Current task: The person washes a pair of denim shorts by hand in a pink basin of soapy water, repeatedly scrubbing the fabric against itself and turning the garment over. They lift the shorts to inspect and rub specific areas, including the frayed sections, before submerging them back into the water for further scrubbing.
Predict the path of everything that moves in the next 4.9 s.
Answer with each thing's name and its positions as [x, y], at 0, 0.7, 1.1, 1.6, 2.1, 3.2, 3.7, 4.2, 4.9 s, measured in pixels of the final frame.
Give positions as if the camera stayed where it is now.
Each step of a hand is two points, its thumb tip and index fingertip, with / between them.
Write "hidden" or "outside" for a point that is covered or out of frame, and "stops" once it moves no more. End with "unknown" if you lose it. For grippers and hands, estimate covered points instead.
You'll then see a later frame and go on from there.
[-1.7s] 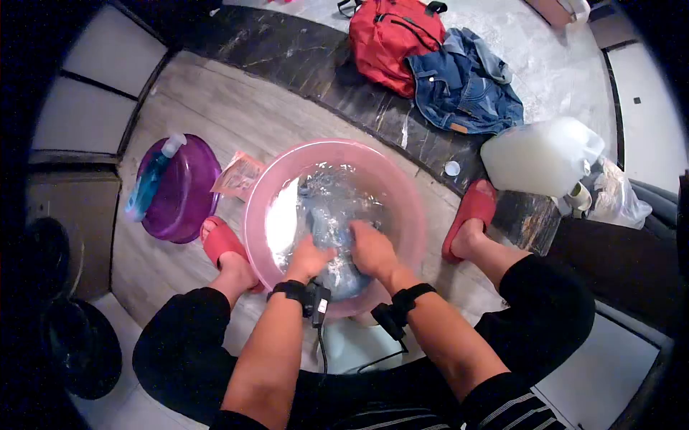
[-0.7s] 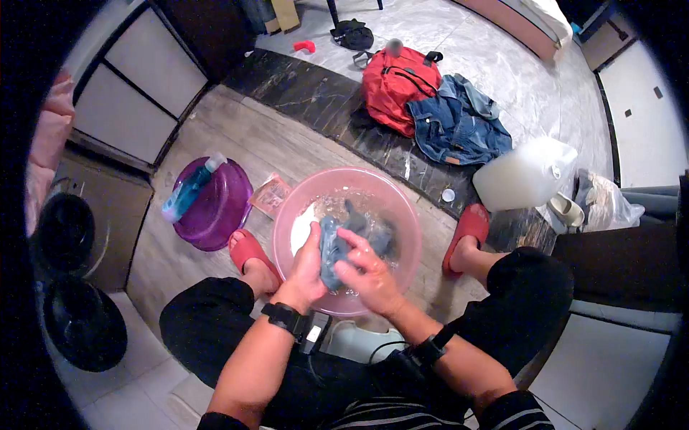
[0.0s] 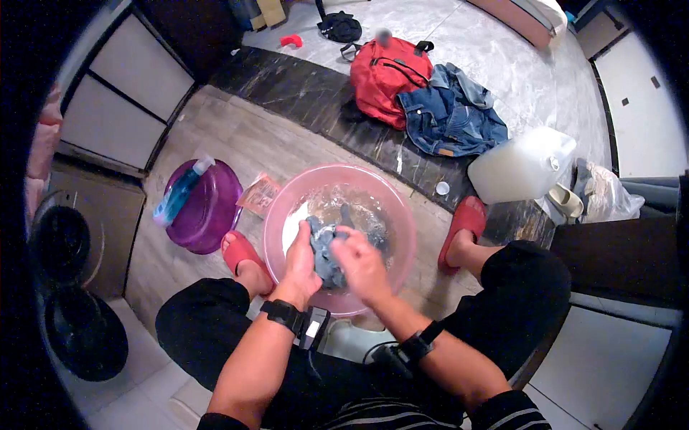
light blue ripped denim shorts: [332, 253] [360, 245] [345, 244] [345, 245] [326, 242] [326, 240] [326, 234] [323, 240] [339, 227]
left hand: [308, 222]/[331, 227] [326, 233]/[340, 238] [309, 221]/[331, 226] [304, 224]/[319, 220] [260, 224]/[278, 210] [283, 237]/[295, 214] [277, 248]/[295, 217] [288, 248]/[301, 222] [291, 224]/[284, 226]
right hand: [335, 246]/[336, 250] [332, 236]/[336, 243] [320, 260]/[327, 254] [406, 201]/[392, 210] [370, 247]/[378, 221] [377, 246]/[381, 240] [373, 243]/[370, 224] [365, 260]/[364, 246] [377, 210]/[372, 211]

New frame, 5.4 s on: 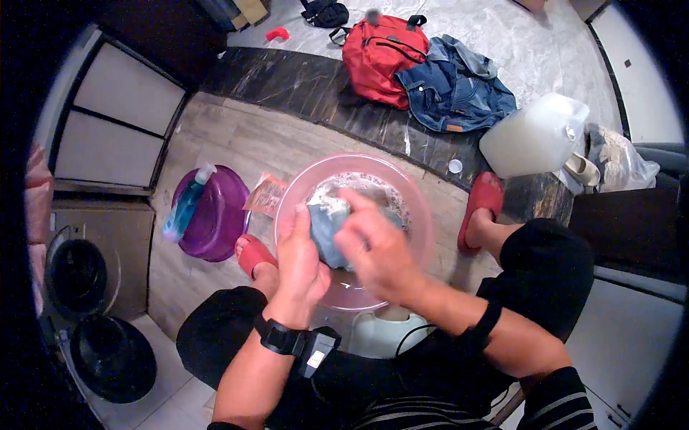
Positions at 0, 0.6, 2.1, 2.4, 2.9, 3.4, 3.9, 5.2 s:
light blue ripped denim shorts: [334, 231] [332, 228] [358, 213] [343, 217] [341, 219] [349, 218] [340, 223] [343, 225]
left hand: [296, 204]/[317, 198] [298, 196]/[325, 194] [336, 216]/[342, 203] [305, 201]/[323, 186] [312, 195]/[331, 195] [338, 212]/[345, 214] [327, 204]/[333, 209] [332, 207]/[339, 207]
right hand: [342, 234]/[343, 223] [347, 189]/[341, 191] [395, 144]/[380, 161] [369, 191]/[360, 191] [340, 233]/[356, 222] [352, 203]/[360, 192] [342, 228]/[345, 203] [347, 222]/[351, 198]

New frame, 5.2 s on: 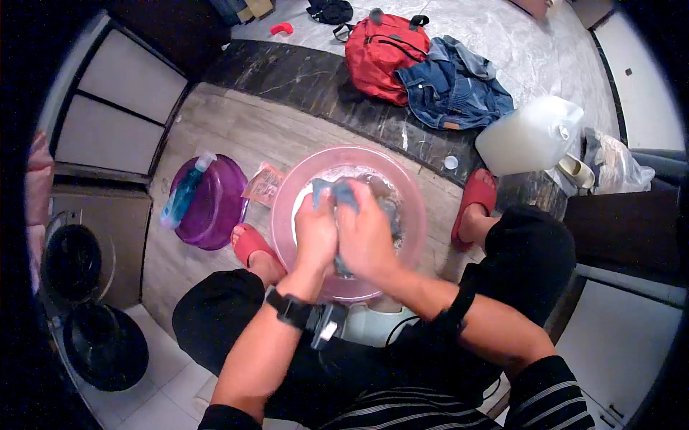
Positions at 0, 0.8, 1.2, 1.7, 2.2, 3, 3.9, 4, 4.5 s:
light blue ripped denim shorts: [340, 210] [341, 206] [338, 209] [348, 217] [352, 208] [348, 225] [350, 216] stops
left hand: [330, 192]/[336, 194] [296, 180]/[306, 166] [290, 183]/[305, 176] [338, 234]/[320, 185] [319, 198]/[321, 203] [331, 176]/[338, 189] [306, 181]/[324, 192] [302, 179]/[321, 184] [328, 200]/[334, 186]
right hand: [344, 205]/[349, 183] [387, 168]/[394, 152] [373, 213]/[372, 167] [382, 216]/[386, 199] [389, 195]/[388, 189] [347, 182]/[350, 190] [371, 175]/[373, 183] [370, 180]/[377, 192] [358, 223]/[373, 227]

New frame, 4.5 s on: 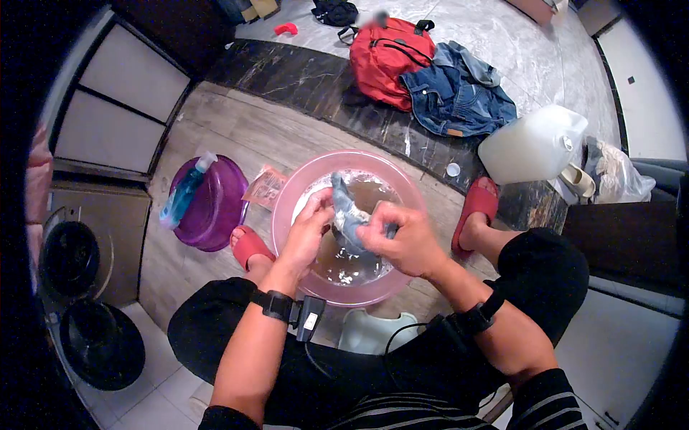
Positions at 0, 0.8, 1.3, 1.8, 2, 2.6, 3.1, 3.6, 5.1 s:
light blue ripped denim shorts: [350, 223] [359, 247] [373, 242] [374, 233] [373, 230] [366, 249] [379, 241] [383, 236] [356, 232]
left hand: [331, 208]/[338, 193] [335, 231]/[325, 230] [335, 246]/[322, 239] [347, 227]/[339, 230] [348, 226]/[341, 230] [344, 200]/[364, 209] [333, 198]/[349, 210] [336, 202]/[353, 211] [368, 256]/[364, 253]
right hand: [362, 233]/[376, 238] [368, 229]/[366, 221] [381, 218]/[382, 213] [378, 196]/[379, 193] [378, 190]/[383, 184] [360, 214]/[362, 204] [348, 216]/[344, 206] [352, 211]/[348, 203] [341, 212]/[342, 200]

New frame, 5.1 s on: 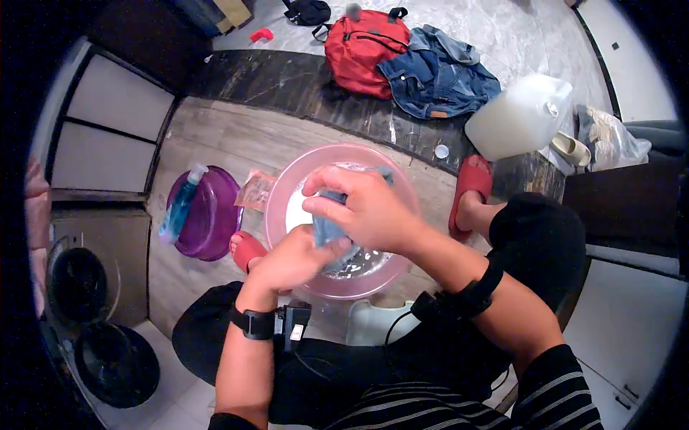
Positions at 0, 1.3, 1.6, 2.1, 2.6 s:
light blue ripped denim shorts: [334, 220] [334, 203] [337, 207] [324, 207] [344, 216]
left hand: [348, 243]/[348, 241] [271, 195]/[292, 197] [270, 194]/[299, 197] [266, 197]/[294, 194] [325, 229]/[308, 189]
right hand: [314, 202]/[315, 190] [382, 147]/[384, 163] [382, 155]/[377, 170] [361, 230]/[354, 180] [367, 196]/[366, 208]

